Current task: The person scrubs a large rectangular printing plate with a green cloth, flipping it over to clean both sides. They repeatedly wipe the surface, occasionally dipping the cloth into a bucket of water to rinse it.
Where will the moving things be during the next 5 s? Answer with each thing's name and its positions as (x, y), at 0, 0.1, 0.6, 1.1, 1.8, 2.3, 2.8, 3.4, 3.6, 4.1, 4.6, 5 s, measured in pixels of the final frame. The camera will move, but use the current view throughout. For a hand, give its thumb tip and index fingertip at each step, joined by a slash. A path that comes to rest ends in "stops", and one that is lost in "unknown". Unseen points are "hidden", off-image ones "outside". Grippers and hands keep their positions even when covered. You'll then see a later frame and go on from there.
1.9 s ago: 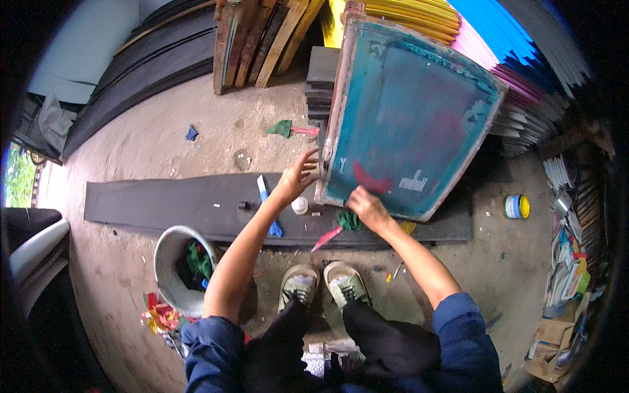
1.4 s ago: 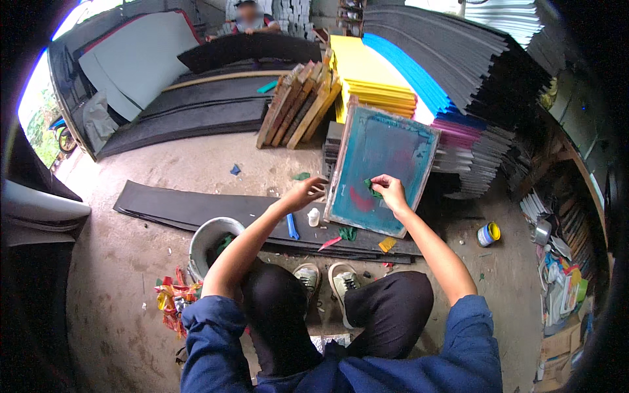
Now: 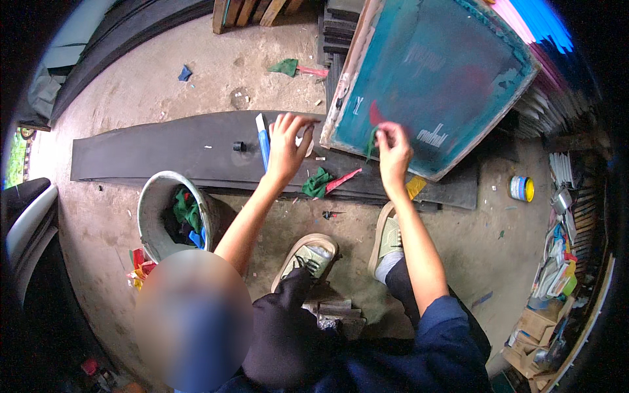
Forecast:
small green wiping cloth: (372, 140) (371, 119) (360, 110) (352, 112) (361, 125) (360, 114) (362, 122) (364, 129) (455, 72) (488, 78) (465, 79) (422, 75)
left hand: (311, 133)/(312, 123) (316, 124)/(315, 111) (332, 120)/(329, 96) (332, 122)/(328, 96) (334, 123)/(330, 96) (333, 124)/(329, 96) (329, 124)/(327, 97) (327, 123)/(327, 93) (335, 124)/(323, 87) (342, 114)/(322, 85) (341, 115)/(322, 87) (326, 117)/(320, 91)
right hand: (377, 134)/(380, 130) (380, 112)/(384, 109) (365, 110)/(357, 97) (359, 112)/(355, 108) (360, 126)/(358, 124) (366, 107)/(365, 104) (353, 119)/(351, 102) (371, 148)/(369, 125) (405, 90)/(437, 75) (428, 71)/(473, 74) (428, 89)/(457, 80) (427, 88)/(425, 78)

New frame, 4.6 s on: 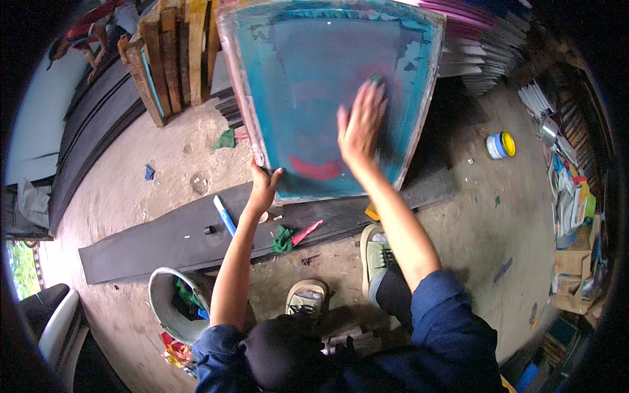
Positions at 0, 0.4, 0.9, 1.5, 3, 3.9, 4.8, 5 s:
small green wiping cloth: (374, 81) (325, 104) (312, 185) (306, 206) (403, 141) (359, 161) (370, 164) (363, 139)
small white plastic bottle: (263, 216) (263, 216) (258, 212) (279, 220) hidden (258, 215) stops
left hand: (281, 169)/(255, 151) (265, 180)/(250, 159) (269, 215)/(251, 198) (287, 231)/(276, 211) (270, 183)/(249, 167) (274, 155)/(245, 147) (275, 159)/(243, 153) (272, 159)/(241, 154)
right hand: (342, 111)/(365, 87) (336, 115)/(329, 106) (315, 174)/(308, 173) (306, 202)/(305, 198) (395, 136)/(400, 133) (335, 182)/(355, 156) (344, 180)/(357, 159) (350, 164)/(358, 141)

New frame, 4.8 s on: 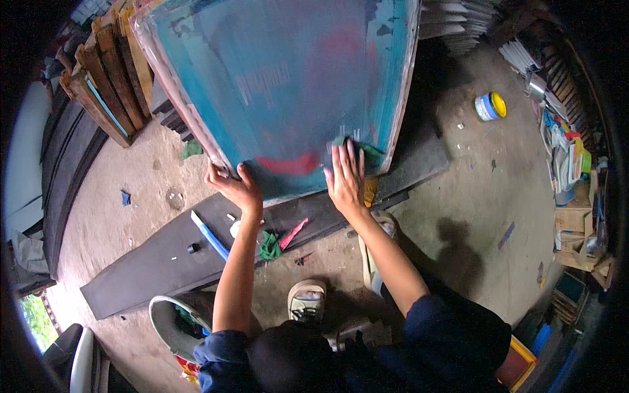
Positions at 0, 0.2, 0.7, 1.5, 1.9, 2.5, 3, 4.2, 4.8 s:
small green wiping cloth: (350, 144) (338, 118) (343, 98) (348, 128) (346, 148) hidden hidden (328, 151) (325, 151)
right hand: (324, 167)/(334, 142) (328, 148)/(332, 122) (335, 124)/(336, 103) (346, 141)/(345, 138) (349, 146)/(349, 145) (360, 143)/(363, 142) (344, 148)/(346, 149) (331, 147)/(330, 146) (330, 152)/(326, 150)

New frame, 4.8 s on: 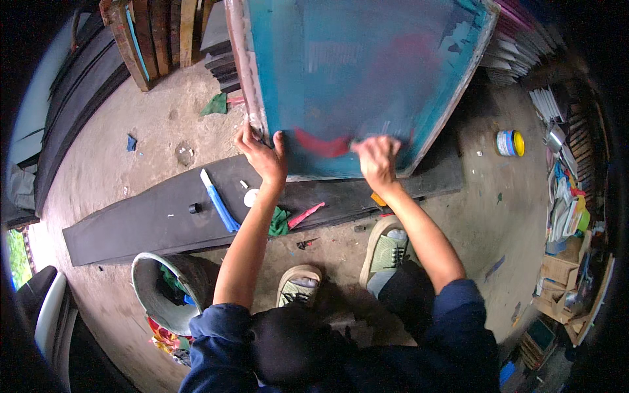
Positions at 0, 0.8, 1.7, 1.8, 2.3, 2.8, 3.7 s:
small green wiping cloth: (356, 145) (350, 164) (353, 169) (352, 150) (386, 138) (360, 146) hidden
right hand: (360, 148)/(357, 145) (352, 162)/(348, 160) (353, 156)/(353, 155) (355, 153)/(357, 152) (395, 126)/(396, 126) (366, 143)/(367, 143) (388, 146)/(391, 149)

